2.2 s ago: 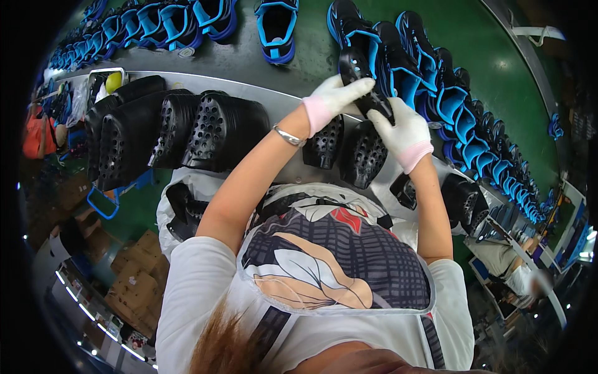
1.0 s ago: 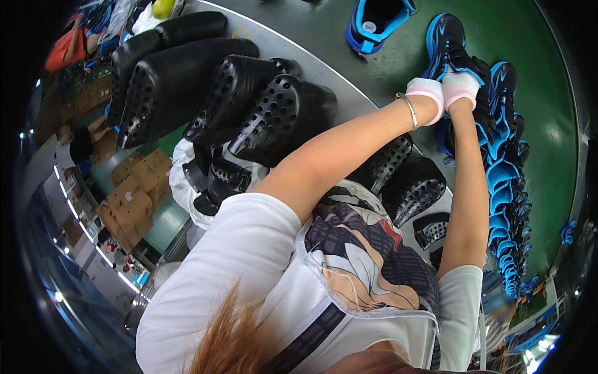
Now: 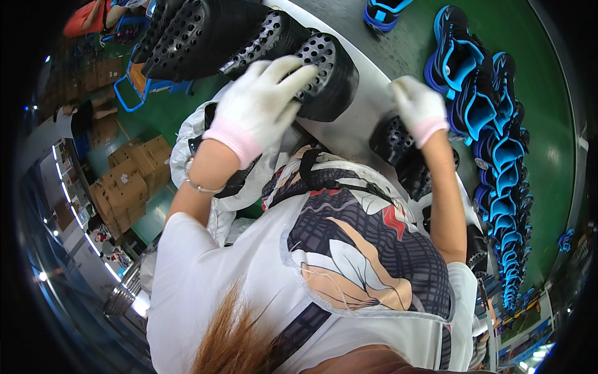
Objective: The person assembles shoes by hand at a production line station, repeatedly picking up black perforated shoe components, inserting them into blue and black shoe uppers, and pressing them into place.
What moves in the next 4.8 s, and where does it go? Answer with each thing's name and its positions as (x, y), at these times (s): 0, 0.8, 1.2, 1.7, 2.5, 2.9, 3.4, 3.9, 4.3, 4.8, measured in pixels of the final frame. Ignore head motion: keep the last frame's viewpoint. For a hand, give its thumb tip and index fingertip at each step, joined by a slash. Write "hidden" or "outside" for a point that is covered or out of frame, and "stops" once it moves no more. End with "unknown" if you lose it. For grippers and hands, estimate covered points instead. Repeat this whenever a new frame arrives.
black perforated shoe insert: (313, 65) (304, 55) (472, 194) (487, 249) (464, 246) (454, 239) (465, 224) stops
short stack of black inserts: (420, 173) (420, 173) (420, 173) (420, 173) (420, 173) (420, 173) (431, 156) (437, 176) (421, 163) (425, 168)
short stack of black inserts: (392, 138) (392, 138) (392, 138) (392, 138) (392, 138) (392, 138) (392, 138) (392, 138) (392, 138) (377, 133)
left hand: (287, 100)/(314, 70) (251, 87)/(251, 53) (410, 173)/(423, 155) (430, 205)/(438, 208) (441, 226)/(454, 229) (435, 233)/(447, 237) (422, 170)/(436, 161) (404, 188)/(429, 174) (392, 191)/(411, 171) (267, 96)/(278, 78)
right hand: (393, 85)/(399, 89) (390, 144)/(389, 129) (483, 208)/(473, 180) (483, 237)/(479, 208) (452, 239)/(454, 230) (443, 230)/(443, 222) (453, 209)/(459, 207) (442, 190)/(446, 181) (415, 163)/(426, 149) (384, 129)/(395, 109)

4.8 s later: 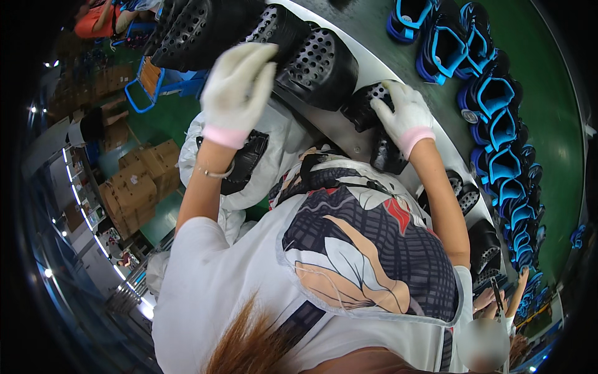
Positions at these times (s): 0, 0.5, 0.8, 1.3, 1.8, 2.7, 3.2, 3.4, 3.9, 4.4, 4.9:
two tall stacks of black inserts: (299, 56) (300, 62) (304, 69) (304, 82) (306, 87) (309, 107) (354, 106) (448, 194) (439, 193) (404, 148) (435, 172)
short stack of black inserts: (369, 105) (386, 95) stops
black perforated shoe insert: (262, 33) (263, 39) (270, 49) (269, 59) (269, 59) (269, 92) (329, 113) (474, 219) (449, 192) (420, 147) (448, 176)
left hand: (263, 63)/(271, 49) (251, 39)/(251, 39) (253, 43)/(276, 45) (250, 43)/(281, 46) (269, 39)/(293, 45) (267, 77)/(285, 80) (320, 53)/(351, 68) (446, 114)/(455, 140) (439, 128)/(453, 153) (397, 91)/(416, 111) (431, 120)/(439, 138)
right hand: (376, 102)/(386, 84) (347, 76)/(364, 70) (367, 71)/(366, 70) (368, 66)/(362, 64) (369, 66)/(360, 67) (368, 72)/(352, 73) (434, 118)/(459, 88) (507, 197)/(500, 170) (481, 200)/(470, 187) (452, 150)/(434, 138) (466, 177)/(458, 165)

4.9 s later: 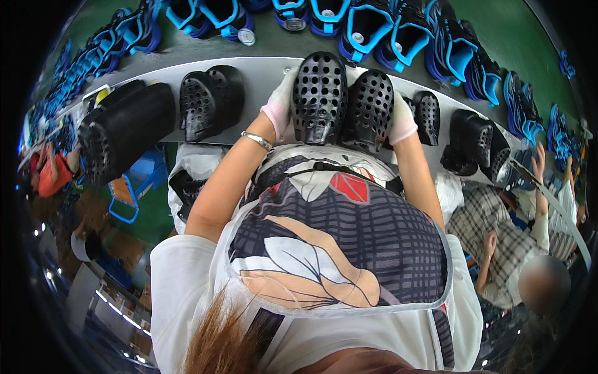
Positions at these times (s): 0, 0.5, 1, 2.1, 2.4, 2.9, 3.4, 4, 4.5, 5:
two tall stacks of black inserts: (344, 105) (342, 104) (330, 97) stops
short stack of black inserts: (210, 103) (210, 103) (185, 108) stops
short stack of black inserts: (191, 93) (191, 93) (178, 106) hidden hidden hidden hidden hidden hidden (174, 99)
black perforated shoe insert: (320, 96) (315, 94) (315, 94) (315, 94) (315, 94) (315, 86) (352, 83) (368, 87) (297, 60) (282, 31)
blue and black sneaker: (187, 17) (187, 17) (187, 17) (254, 6) (205, 29) (191, 30) stops
left hand: (297, 66)/(322, 73) (249, 71)/(255, 72) (222, 66)/(225, 68) (283, 6)/(265, 1) (211, 21)/(202, 21) (257, 52)/(253, 37) (267, 44)/(291, 21) (292, 35)/(312, 19) (232, 17)/(264, 8) outside
right hand: (388, 85)/(370, 80) (400, 84)/(388, 75) (377, 59)/(379, 42) (402, 21)/(405, 5) (360, 87)/(364, 64) (334, 134)/(347, 99) (375, 143)/(349, 159) (378, 149)/(346, 166) (364, 78)/(334, 39) (282, 46)/(310, 25)

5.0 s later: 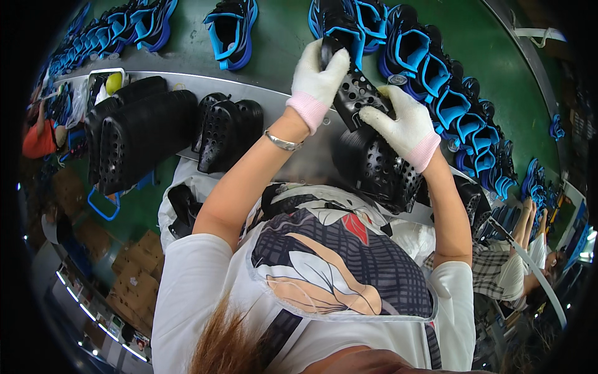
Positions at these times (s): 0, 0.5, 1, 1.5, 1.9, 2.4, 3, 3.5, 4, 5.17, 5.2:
black perforated shoe insert: (353, 89) (356, 54) hidden hidden hidden hidden hidden hidden hidden hidden hidden
black perforated shoe insert: hidden hidden hidden hidden (413, 179) (413, 179) (413, 179) (397, 174) (422, 177) (356, 13) (353, 9)
blue and black sneaker: (338, 28) (336, 46) (337, 31) (331, 31) (247, 19) (228, 16) stops
blue and black sneaker: (370, 23) (370, 23) (370, 23) (370, 23) (370, 23) (370, 23) (370, 23) (370, 23) (370, 23) outside outside
left hand: (345, 52)/(335, 43) (342, 25)/(344, 10) (355, 80)/(354, 63) (347, 67)/(343, 63) (267, 48)/(261, 35) (317, 101)/(318, 82) (309, 118)/(309, 100) (310, 118)/(312, 101) (345, 105)/(345, 84) outside outside
right hand: (361, 112)/(380, 94) (364, 62)/(384, 66) (336, 39)/(343, 36) (330, 26)/(335, 29) (433, 105)/(432, 99) (408, 196)/(415, 187) (379, 197)/(397, 170) (371, 191)/(387, 176) (413, 209)/(432, 194) (364, 38)/(385, 50) (361, 34)/(382, 46)

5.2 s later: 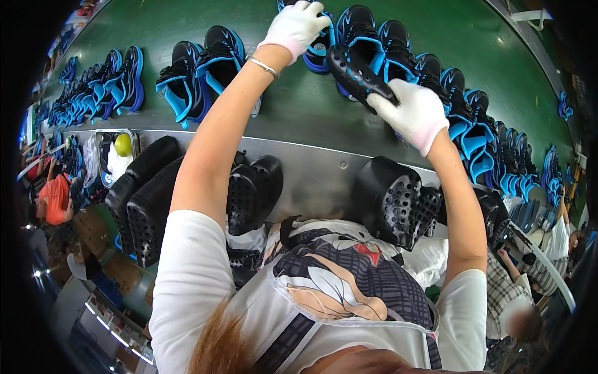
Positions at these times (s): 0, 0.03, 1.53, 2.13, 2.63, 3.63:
black perforated shoe insert: (360, 79) (357, 74) hidden (297, 55) (429, 211) (384, 202)
blue and black sneaker: (315, 39) (314, 40) (287, 54) (273, 70) (237, 70) (150, 110)
blue and black sneaker: (358, 39) (358, 39) (358, 39) (358, 39) (358, 39) (263, 68)
left hand: (319, 32)/(324, 23) (318, 29)/(323, 23) (319, 99)/(310, 91) (292, 91)/(289, 81) (248, 84)/(234, 80) (284, 101)/(281, 87)
right hand: (372, 100)/(394, 103) (368, 95)/(391, 99) (282, 54)/(293, 49) (309, 46)/(335, 66) (435, 245)/(443, 248) (399, 215)/(415, 215)

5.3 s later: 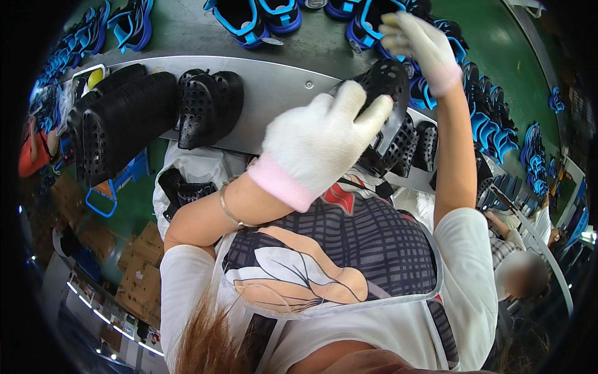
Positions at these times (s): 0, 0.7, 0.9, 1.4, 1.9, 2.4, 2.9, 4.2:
short stack of black inserts: (209, 109) (209, 109) (209, 109) (209, 109) (209, 109) (209, 109) (198, 113) (209, 103)
black perforated shoe insert: (381, 101) (368, 104) (359, 115) (359, 115) (359, 115) (359, 115) (359, 115) hidden
blue and black sneaker: (238, 21) (238, 21) (238, 21) (238, 21) (187, 17) (236, 26) (231, 36) (231, 36)
blue and black sneaker: (278, 13) (278, 13) (278, 13) (278, 13) (223, 6) (262, 10) (269, 15) (269, 15)
blue and black sneaker: outside outside outside outside (325, 17) stops
blue and black sneaker: outside outside outside (358, 15) stops
blue and black sneaker: (389, 15) (389, 15) (389, 15) (396, 36) (396, 39) hidden hidden hidden
blue and black sneaker: (418, 37) (418, 37) (412, 26) (425, 49) hidden hidden hidden hidden
left hand: (340, 125)/(380, 101) (381, 156)/(397, 122) (335, 5)/outside (357, 48)/(355, 37) (236, 25)/(229, 5) (292, 62)/(289, 36) (185, 145)/(187, 130) (184, 128)/(183, 108)
right hand: (404, 16)/(386, 19) (405, 80)/(410, 63) (387, 55)/(398, 39) (413, 79)/(424, 70) (422, 37)/(429, 29) (338, 45)/(340, 35) (328, 69)/(328, 56) (286, 100)/(289, 88)

